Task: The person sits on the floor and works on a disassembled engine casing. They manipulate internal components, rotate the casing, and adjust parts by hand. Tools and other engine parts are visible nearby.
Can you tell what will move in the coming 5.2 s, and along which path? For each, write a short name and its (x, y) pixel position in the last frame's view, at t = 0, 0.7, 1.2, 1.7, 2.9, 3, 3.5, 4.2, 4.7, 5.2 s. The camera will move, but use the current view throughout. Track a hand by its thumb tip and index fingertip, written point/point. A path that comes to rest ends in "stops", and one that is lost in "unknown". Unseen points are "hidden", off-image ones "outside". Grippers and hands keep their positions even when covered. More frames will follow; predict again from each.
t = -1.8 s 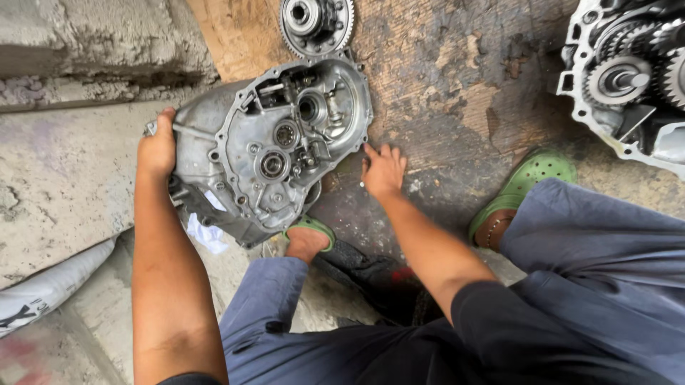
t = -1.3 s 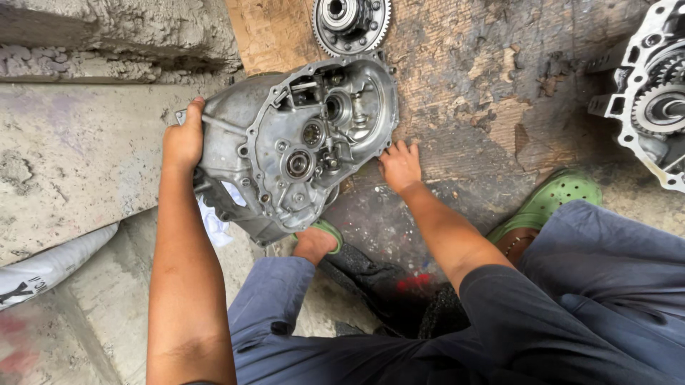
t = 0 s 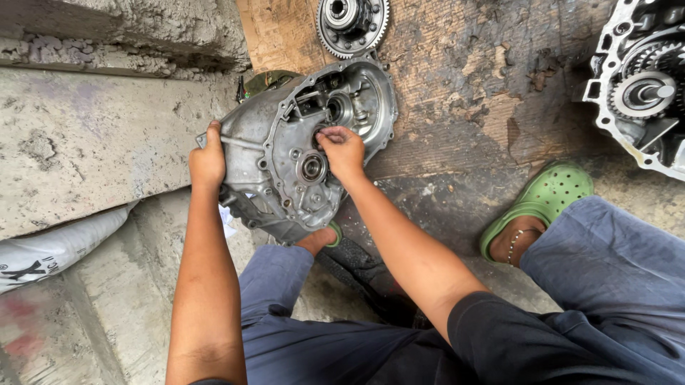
left hand: (215, 122)/(212, 154) (220, 113)/(213, 149) (212, 117)/(206, 153) (211, 120)/(203, 156) (215, 127)/(208, 163) (213, 123)/(207, 159) (207, 122)/(201, 156) (212, 108)/(202, 144) (209, 101)/(199, 137) (209, 103)/(200, 138)
right hand: (315, 129)/(319, 127) (321, 127)/(325, 126) (317, 127)/(327, 123) (317, 133)/(324, 131) (332, 132)/(334, 125) (330, 129)/(325, 124) (334, 126)/(350, 109) (322, 126)/(334, 108) (324, 122)/(335, 96) (325, 128)/(343, 89)

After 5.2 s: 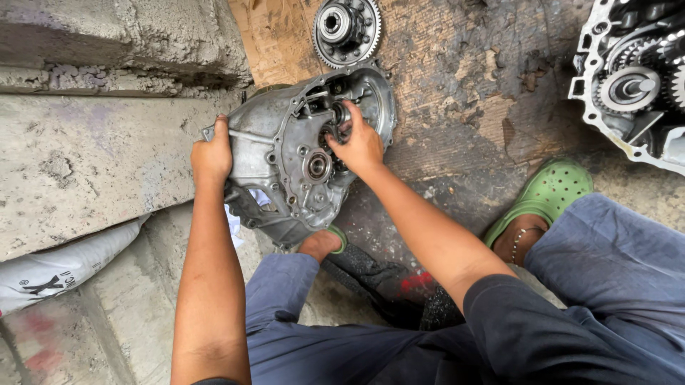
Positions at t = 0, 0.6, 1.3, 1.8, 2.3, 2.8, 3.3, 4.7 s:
left hand: (222, 117)/(214, 150) (226, 104)/(211, 137) (224, 94)/(207, 129) (228, 100)/(212, 134) (229, 104)/(215, 137) (223, 95)/(206, 128) (224, 94)/(207, 129) (230, 91)/(210, 124)
right hand: (330, 139)/(348, 102) (327, 132)/(329, 84) (328, 126)/(322, 90) (329, 128)/(328, 97) (331, 131)/(331, 101) (328, 128)/(324, 96) (329, 137)/(360, 106) (334, 127)/(344, 90)

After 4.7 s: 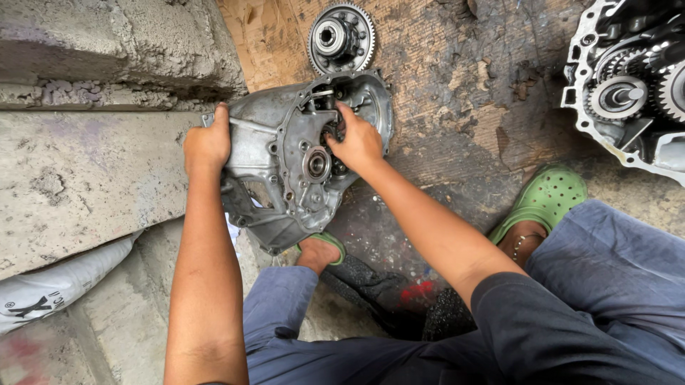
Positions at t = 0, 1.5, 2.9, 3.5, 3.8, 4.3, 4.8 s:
right hand: (328, 138)/(338, 101) (325, 135)/(334, 84) (327, 138)/(330, 86) (328, 140)/(363, 79) (336, 156)/(338, 131) (326, 169)/(319, 146) (327, 135)/(341, 130)

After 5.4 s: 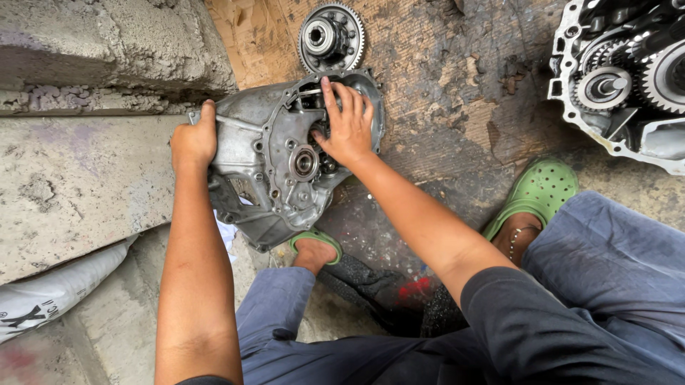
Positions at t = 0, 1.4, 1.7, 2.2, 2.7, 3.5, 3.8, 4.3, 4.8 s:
right hand: (315, 134)/(327, 79) (320, 136)/(336, 82) (317, 137)/(320, 83) (317, 137)/(325, 76) (316, 150)/(357, 107) (318, 137)/(330, 86) (318, 136)/(329, 77) (322, 149)/(371, 109) (320, 159)/(328, 144)

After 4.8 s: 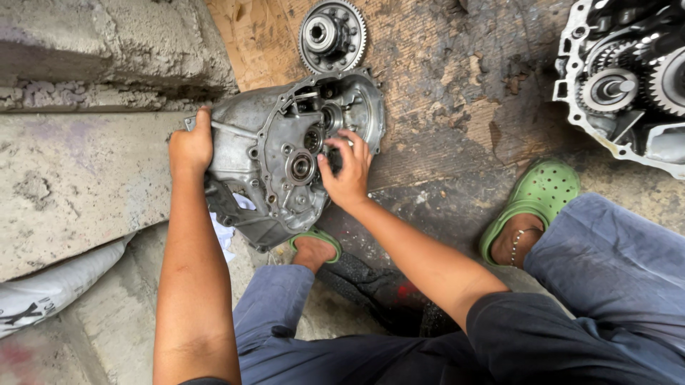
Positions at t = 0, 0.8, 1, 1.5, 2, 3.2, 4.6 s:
grey aluminium transmission casing half with bearings: (287, 155) (293, 154) (291, 153) (290, 153) (284, 155) (297, 164) (316, 182)
left hand: (205, 107)/(190, 140) (211, 103)/(194, 135) (209, 101)/(192, 133) (206, 103)/(191, 138) (199, 112)/(188, 143) (217, 139)/(212, 164) (238, 198)/(242, 206)
right hand: (321, 158)/(329, 142) (305, 166)/(350, 130) (305, 162)/(338, 103) (304, 162)/(333, 108) (305, 162)/(328, 112) (372, 91)/(379, 56) (388, 67)/(377, 74)

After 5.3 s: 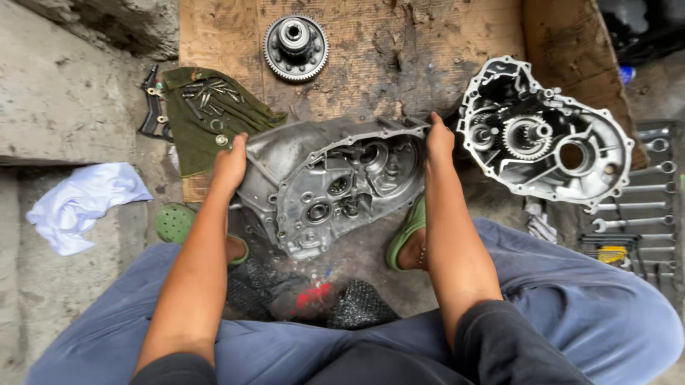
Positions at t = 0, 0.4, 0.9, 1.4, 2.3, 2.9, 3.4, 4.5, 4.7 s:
grey aluminium transmission casing half with bearings: (330, 182) (325, 190) (339, 167) (338, 171) (337, 174) (339, 168) stops
left hand: (245, 127)/(237, 151) (245, 138)/(240, 158) (265, 109)/(261, 129) (262, 127)/(265, 149) (277, 128)/(247, 126) (323, 136)/(303, 133) stops
right hand: (435, 104)/(424, 119) (403, 106)/(399, 119) (415, 83)/(419, 101) (407, 86)/(418, 109) (393, 94)/(407, 109) (387, 96)/(401, 110) stops

